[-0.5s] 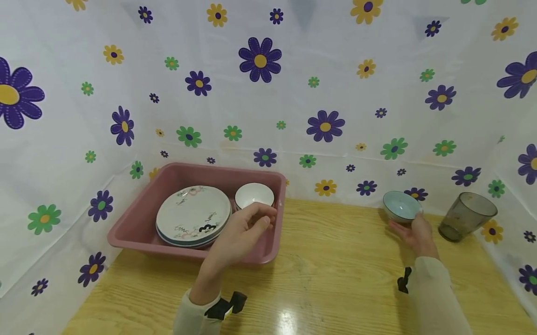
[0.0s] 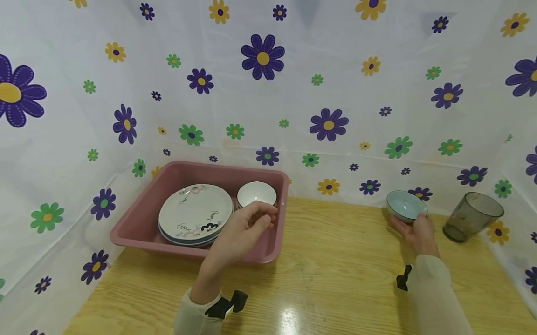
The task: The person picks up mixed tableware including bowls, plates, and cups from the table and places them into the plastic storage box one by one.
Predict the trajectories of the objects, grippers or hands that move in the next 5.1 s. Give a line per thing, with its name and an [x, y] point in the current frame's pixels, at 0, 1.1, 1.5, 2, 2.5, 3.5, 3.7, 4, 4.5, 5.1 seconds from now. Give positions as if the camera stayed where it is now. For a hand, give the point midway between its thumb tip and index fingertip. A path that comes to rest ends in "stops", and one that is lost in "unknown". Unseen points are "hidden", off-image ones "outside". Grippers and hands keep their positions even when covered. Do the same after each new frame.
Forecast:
light blue bowl: [406, 206] [405, 207] [409, 208] [409, 212] [405, 216] [397, 216] [394, 215] [389, 215] [373, 220] [348, 240]
left hand: [265, 212] [265, 212] [265, 212] [265, 212] [264, 212] [263, 214] [264, 214] [267, 216] [281, 222] [295, 222]
right hand: [402, 210] [404, 214] [407, 215] [405, 218] [405, 219] [400, 217] [398, 214] [393, 211] [379, 212] [353, 220]

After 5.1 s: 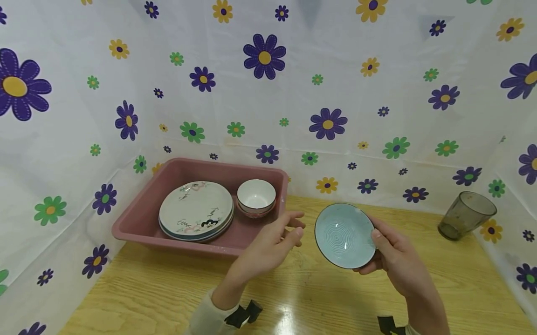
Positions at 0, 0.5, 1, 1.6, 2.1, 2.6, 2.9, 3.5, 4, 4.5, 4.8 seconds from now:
light blue bowl: [346, 236] [336, 249] [337, 256] [335, 262] [321, 248] [296, 221] [274, 208] [251, 186] [254, 174] [256, 179] [257, 183]
left hand: [294, 218] [303, 226] [306, 233] [306, 238] [293, 226] [267, 208] [247, 203] [229, 185] [232, 175] [234, 179] [234, 181]
right hand: [351, 217] [341, 225] [339, 229] [336, 233] [328, 225] [309, 220] [292, 228] [269, 233] [262, 229] stops

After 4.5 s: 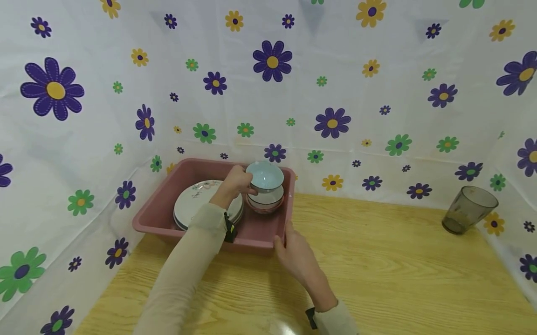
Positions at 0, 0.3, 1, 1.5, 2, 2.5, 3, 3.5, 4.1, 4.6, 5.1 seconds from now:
light blue bowl: [264, 177] [265, 181] [266, 186] stops
left hand: [244, 177] [243, 179] [242, 181] [242, 180] [241, 183] [241, 186] [241, 187] [245, 185] [244, 181] [254, 177] [267, 187]

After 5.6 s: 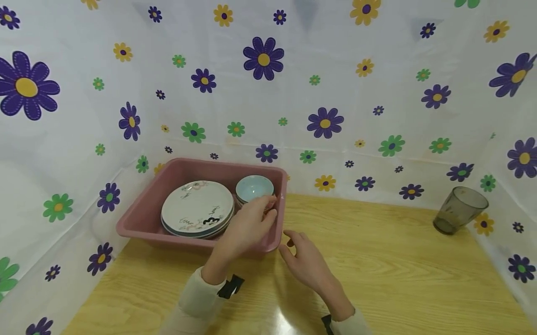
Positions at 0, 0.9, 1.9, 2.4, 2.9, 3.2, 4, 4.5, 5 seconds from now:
left hand: [268, 203] [279, 219] [280, 220] [279, 220] stops
right hand: [273, 234] [287, 239] [381, 222] [429, 215] [450, 221] [449, 216] [447, 208] stops

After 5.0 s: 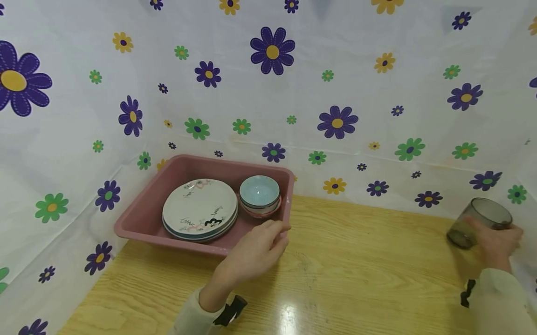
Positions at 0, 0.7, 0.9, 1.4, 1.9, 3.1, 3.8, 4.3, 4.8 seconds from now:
smoky gray transparent tumbler: [478, 221] [471, 213] [466, 210] [456, 205] [449, 206] [431, 213] [417, 214] [391, 219] [359, 229]
right hand: [468, 216] [460, 204] [458, 204] [449, 203] [443, 206] [425, 213] [411, 212] [386, 216] [355, 225]

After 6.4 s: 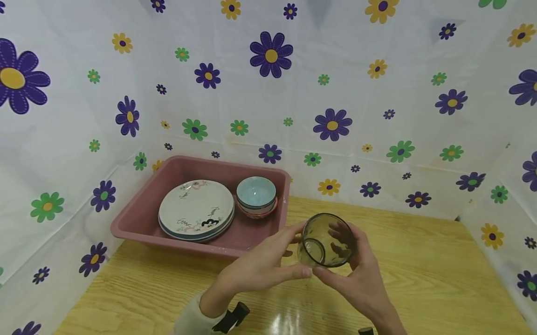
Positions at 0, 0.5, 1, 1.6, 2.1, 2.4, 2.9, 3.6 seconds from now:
smoky gray transparent tumbler: [326, 242] [321, 243] [314, 248] [311, 244] [290, 228] [271, 215] [250, 198] [253, 206]
left hand: [303, 239] [302, 240] [300, 245] [297, 241] [278, 223] [261, 213] [241, 197] [242, 199]
right hand: [315, 238] [309, 240] [310, 243] [304, 239] [294, 236] [288, 236] [279, 239] [271, 240]

